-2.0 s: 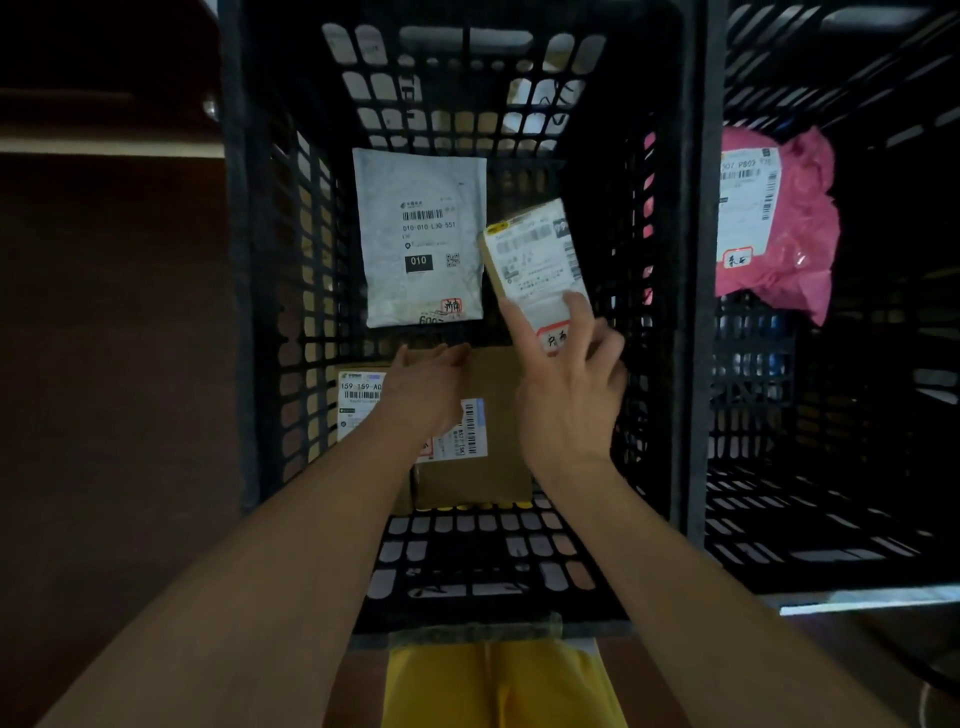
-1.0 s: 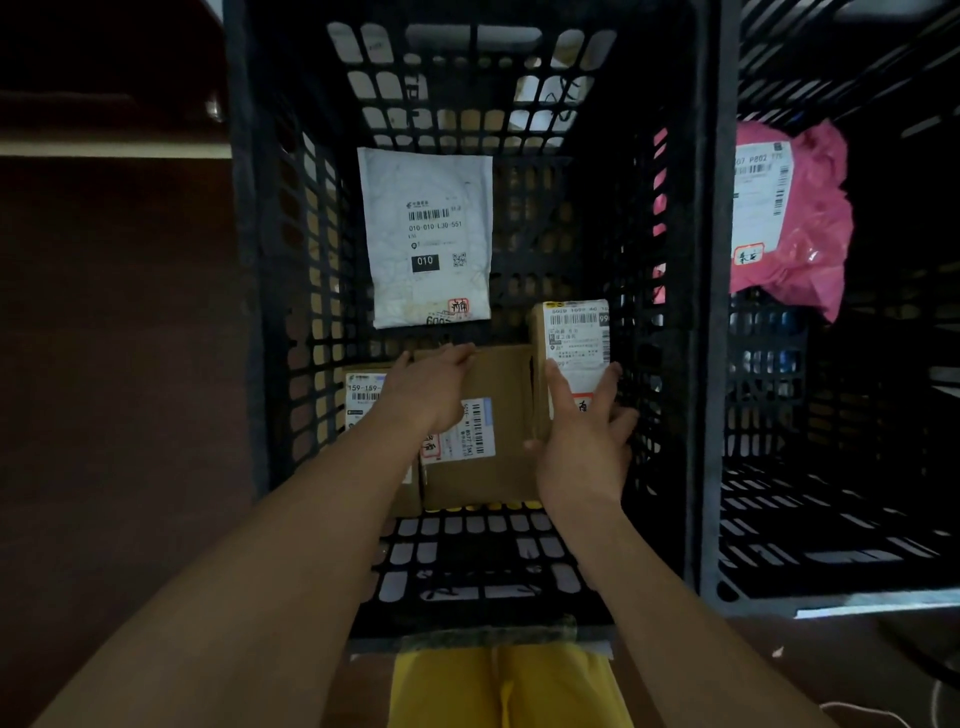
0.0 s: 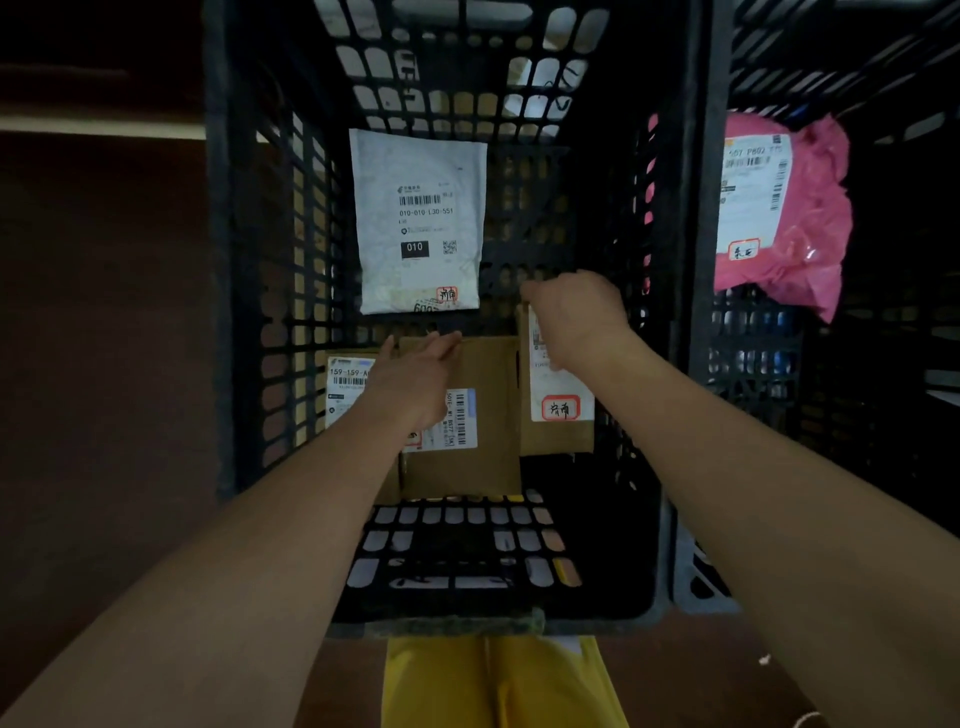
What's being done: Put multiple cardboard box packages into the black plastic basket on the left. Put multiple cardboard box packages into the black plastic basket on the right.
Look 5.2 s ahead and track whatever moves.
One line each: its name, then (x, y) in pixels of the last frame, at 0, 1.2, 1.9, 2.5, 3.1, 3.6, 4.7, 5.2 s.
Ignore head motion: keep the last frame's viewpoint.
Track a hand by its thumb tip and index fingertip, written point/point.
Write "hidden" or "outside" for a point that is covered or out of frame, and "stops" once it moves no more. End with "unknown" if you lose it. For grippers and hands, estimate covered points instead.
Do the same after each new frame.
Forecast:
small cardboard box with white label and yellow corner: (557, 378) (558, 364) (617, 405) stops
left hand: (422, 402)/(461, 336) (432, 451)/(460, 401) unknown
right hand: (560, 330)/(543, 296) (539, 473)/(537, 378) unknown

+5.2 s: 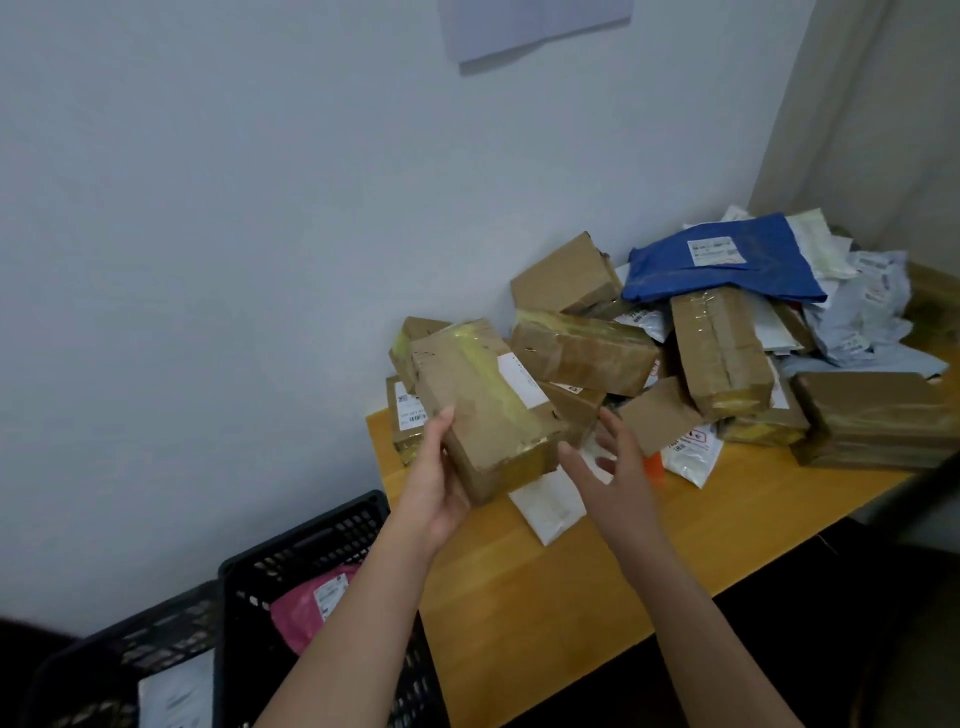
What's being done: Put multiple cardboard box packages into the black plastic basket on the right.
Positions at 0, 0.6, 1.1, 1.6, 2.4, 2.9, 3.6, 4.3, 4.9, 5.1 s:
narrow cardboard box with printed logo and 010 label: (486, 408) (518, 397) (558, 380) (536, 404) (561, 440) (531, 477) (326, 564) (279, 679) outside outside
left hand: (461, 406)/(481, 412) (486, 412)/(502, 411) (544, 397)/(522, 387) (511, 421)/(507, 398) (528, 452)/(488, 424) (508, 491)/(498, 474) (321, 584)/(335, 558) (266, 710)/(278, 687) outside outside
right hand: (556, 442)/(590, 405) (557, 448)/(571, 404) (549, 470)/(625, 386) (575, 465)/(616, 391) (599, 476)/(596, 464) (575, 504)/(558, 491) (367, 588)/(376, 546) (311, 703)/(326, 660) outside outside

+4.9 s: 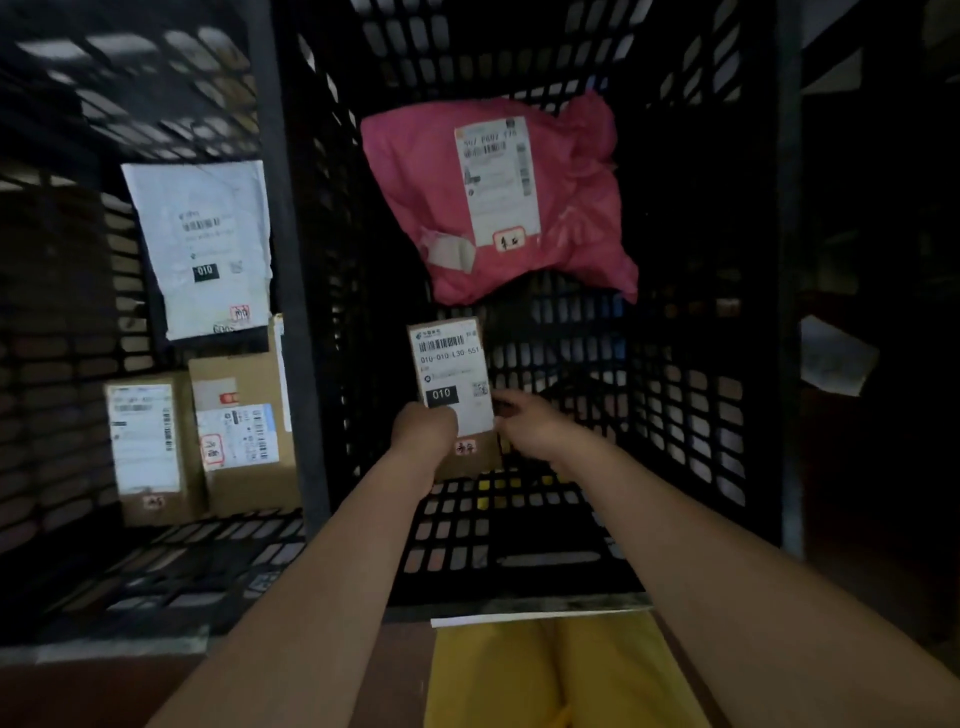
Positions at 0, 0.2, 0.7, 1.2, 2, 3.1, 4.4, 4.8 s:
narrow cardboard box with printed logo and 010 label: (453, 396) (438, 404) (447, 408) (447, 417) stops
left hand: (440, 421)/(453, 408) (435, 431)/(452, 418) (440, 445)/(461, 430) (758, 447)/(643, 226) unknown
right hand: (488, 418)/(485, 388) (488, 435)/(473, 402) (517, 463)/(500, 433) (726, 564)/(843, 295) unknown

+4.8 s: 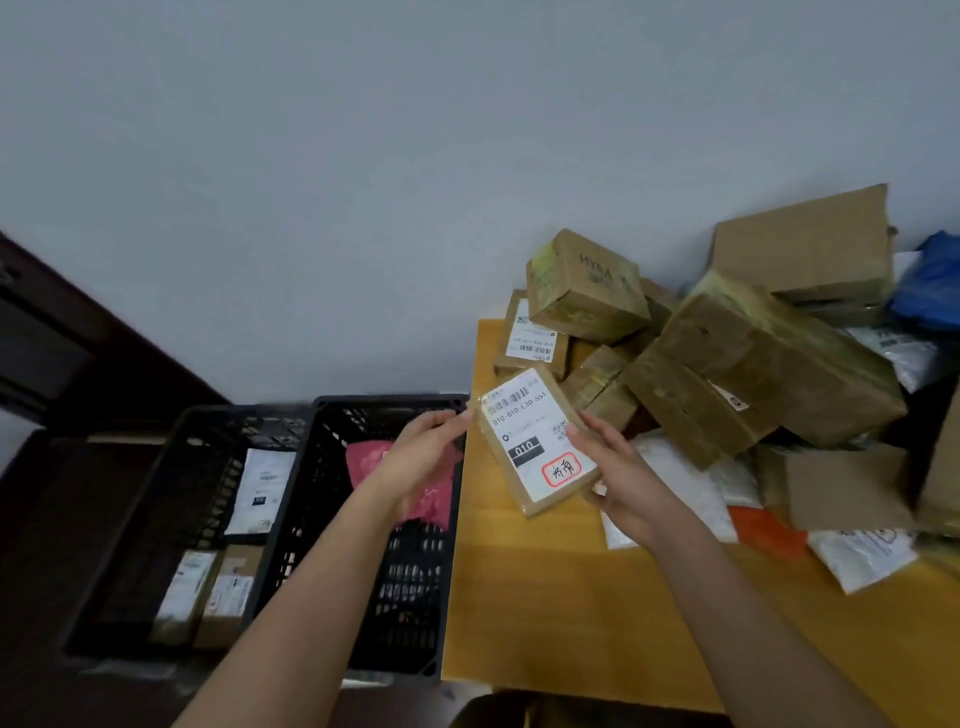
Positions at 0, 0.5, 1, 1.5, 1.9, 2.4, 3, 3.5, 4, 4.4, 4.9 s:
chunky cardboard box with yellow tape: (537, 438) (461, 454) (379, 485) (172, 525) (138, 540) (131, 556) (149, 573) (150, 586) (153, 583) (173, 587) (193, 596)
left hand: (475, 412)/(468, 416) (428, 477)/(440, 467) (342, 496)/(354, 480) (147, 531)/(168, 524) (110, 544)/(129, 555) (114, 556)/(128, 567) (120, 596)/(133, 603) (135, 613)/(150, 600) (147, 601)/(162, 580) (157, 587)/(180, 566) (182, 590)/(200, 563)
right hand: (562, 433)/(566, 411) (501, 446)/(502, 436) (415, 491)/(429, 468) (215, 532)/(239, 513) (185, 537)/(210, 522) (172, 552)/(197, 543) (173, 594)/(202, 573) (179, 617)/(195, 600) (165, 604)/(208, 586) (191, 612)/(227, 589) (217, 605)/(240, 581)

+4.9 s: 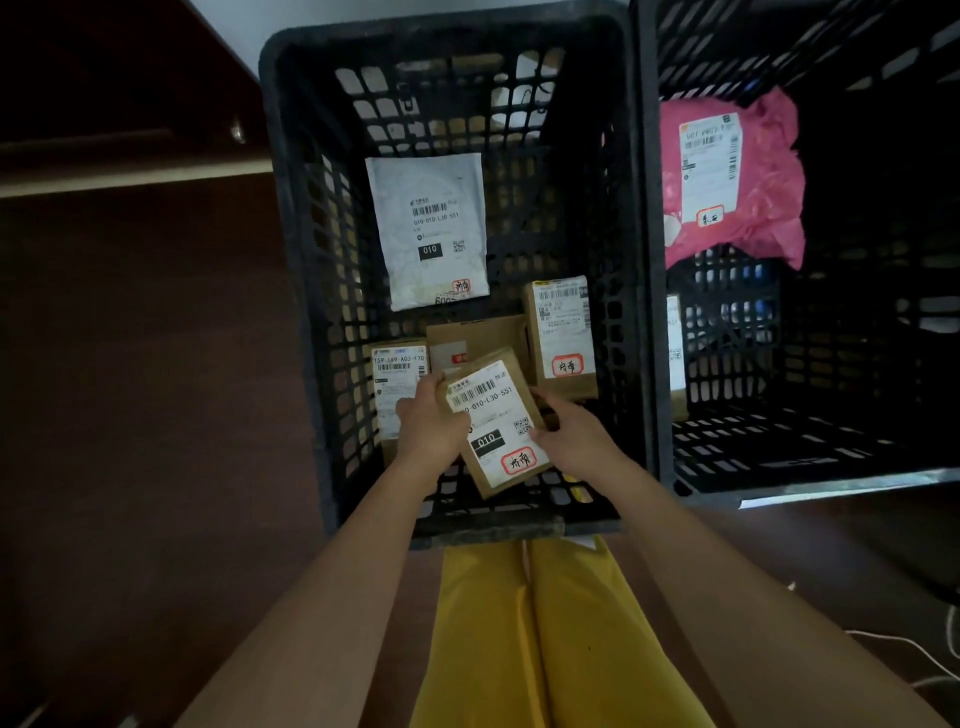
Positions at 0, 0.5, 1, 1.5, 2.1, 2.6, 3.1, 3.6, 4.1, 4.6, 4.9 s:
chunky cardboard box with yellow tape: (497, 422) (506, 424) (545, 429) (560, 429) (571, 448) (571, 450) (561, 446) (568, 446) (568, 446) (568, 446) hidden
left hand: (458, 415)/(443, 368) (476, 394)/(452, 383) (505, 389)/(485, 365) (532, 450)/(522, 400) (548, 474)/(520, 412) (541, 479)/(521, 418) (530, 463)/(541, 441) (518, 450)/(489, 408) (729, 414)/(680, 259) unknown
right hand: (531, 424)/(528, 381) (529, 430)/(545, 382) (549, 394)/(583, 381) (580, 443)/(593, 419) (611, 465)/(620, 431) (607, 475)/(607, 421) (600, 466)/(585, 430) (601, 453)/(575, 389) (768, 456)/outside unknown

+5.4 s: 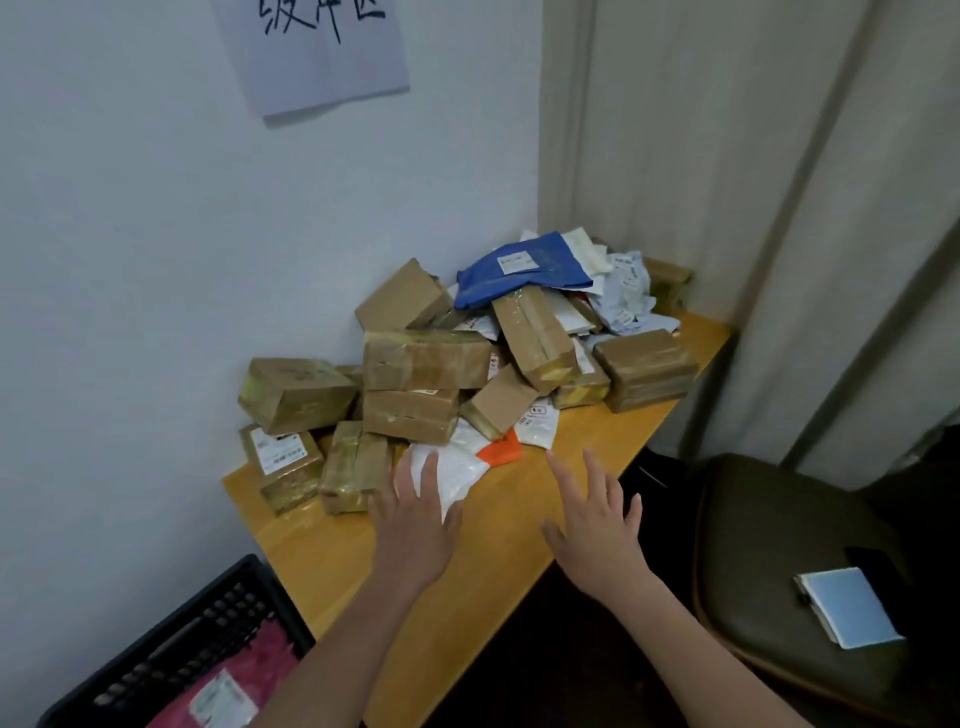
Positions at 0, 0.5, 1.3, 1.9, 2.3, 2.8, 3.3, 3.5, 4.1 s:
long taped cardboard box: (426, 360) (426, 360) (425, 365) (373, 295) (356, 279) (360, 252) (406, 280) (399, 273) (335, 388)
left hand: (458, 494)/(429, 450) (406, 362)/(376, 344) (383, 329)/(364, 337) (299, 263)/(311, 268) (263, 229)/(273, 249) (285, 235)/(285, 245) (397, 293)/(376, 314) (406, 289)/(393, 309) (366, 391)/(349, 409)
right hand: (539, 515)/(555, 447) (490, 387)/(499, 355) (453, 339)/(479, 335) (427, 276)/(438, 271) (429, 244)/(421, 244) (434, 236)/(435, 227) (442, 199)/(436, 183) (416, 220)/(423, 188) (360, 364)/(355, 330)

